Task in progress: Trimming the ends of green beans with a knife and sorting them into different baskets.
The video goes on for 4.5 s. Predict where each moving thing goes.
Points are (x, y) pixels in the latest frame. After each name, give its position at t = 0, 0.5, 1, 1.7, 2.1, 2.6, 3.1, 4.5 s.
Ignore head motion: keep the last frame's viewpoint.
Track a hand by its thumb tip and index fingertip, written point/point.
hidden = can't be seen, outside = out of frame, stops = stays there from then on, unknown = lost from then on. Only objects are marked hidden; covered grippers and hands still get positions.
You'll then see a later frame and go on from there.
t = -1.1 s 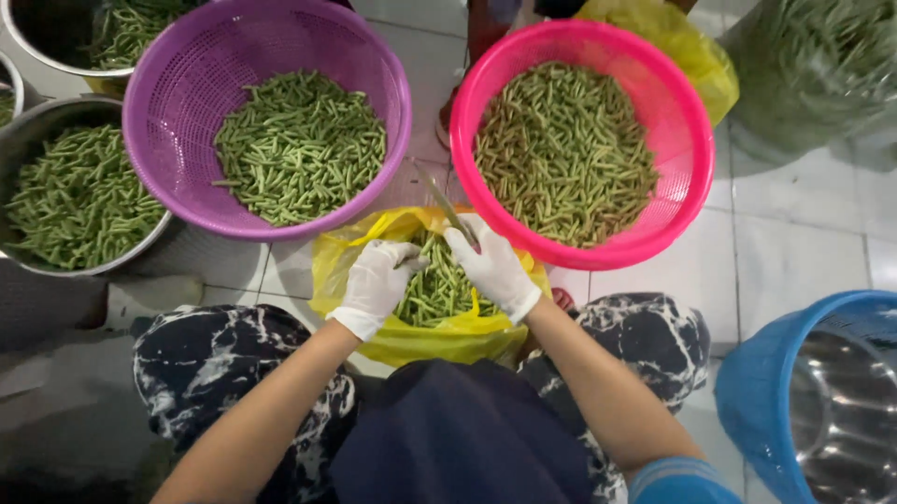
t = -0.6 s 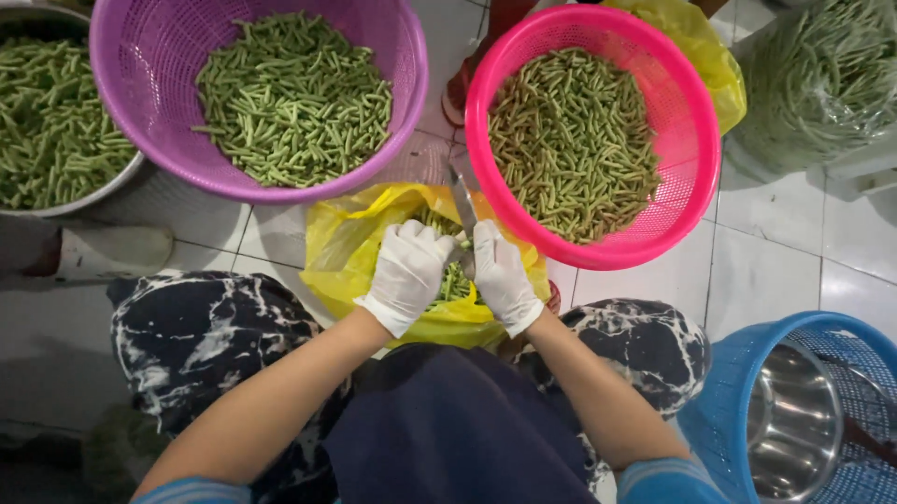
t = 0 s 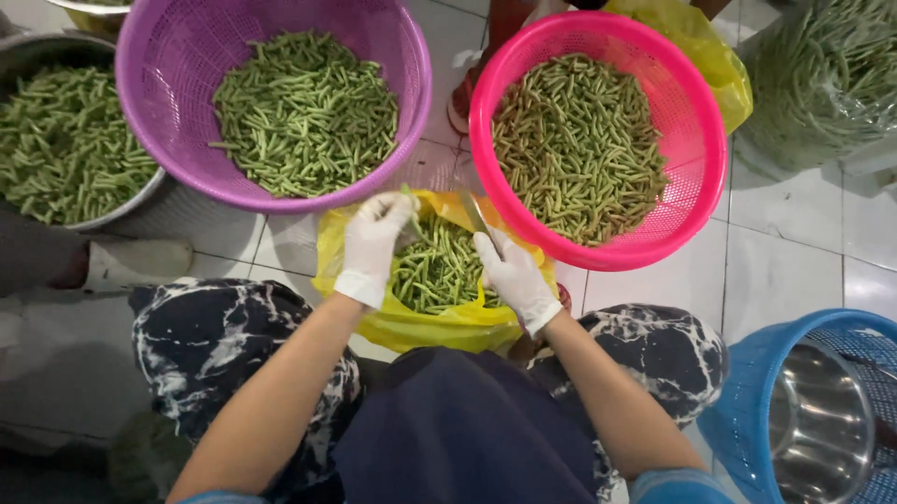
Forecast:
knife with pink handle: (481, 225) (512, 203) (502, 197) (539, 148) (553, 139) (495, 222) (496, 203) (481, 224)
green bean: hidden hidden hidden hidden hidden hidden (462, 240) (357, 200)
left hand: (411, 196)/(411, 202) (471, 233)/(468, 241) (461, 243)/(460, 257) (445, 281)/(438, 275) (432, 256)/(419, 255) (431, 243)/(435, 233) (463, 253)/(456, 234) (340, 168)/(355, 170)
right hand: (470, 238)/(475, 228) (485, 209)/(486, 214) (497, 218)/(496, 192) (539, 167)/(551, 142) (568, 166)/(578, 132) (482, 222)/(489, 237) (468, 223)/(475, 227) (494, 248)/(500, 233)

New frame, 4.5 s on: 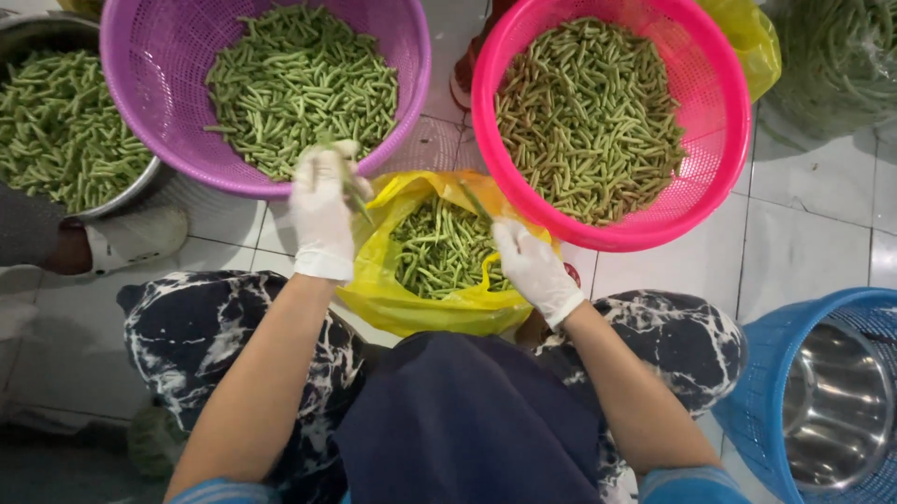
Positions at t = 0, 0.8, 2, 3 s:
knife with pink handle: (482, 210) hidden hidden (539, 162)
left hand: (331, 156)/(346, 158) (452, 238)/(461, 239) (450, 237)/(458, 241) (434, 251)/(427, 250)
right hand: (496, 235)/(503, 219) (472, 239)/(466, 205) (477, 207)/(471, 175) (524, 184)/(524, 179)

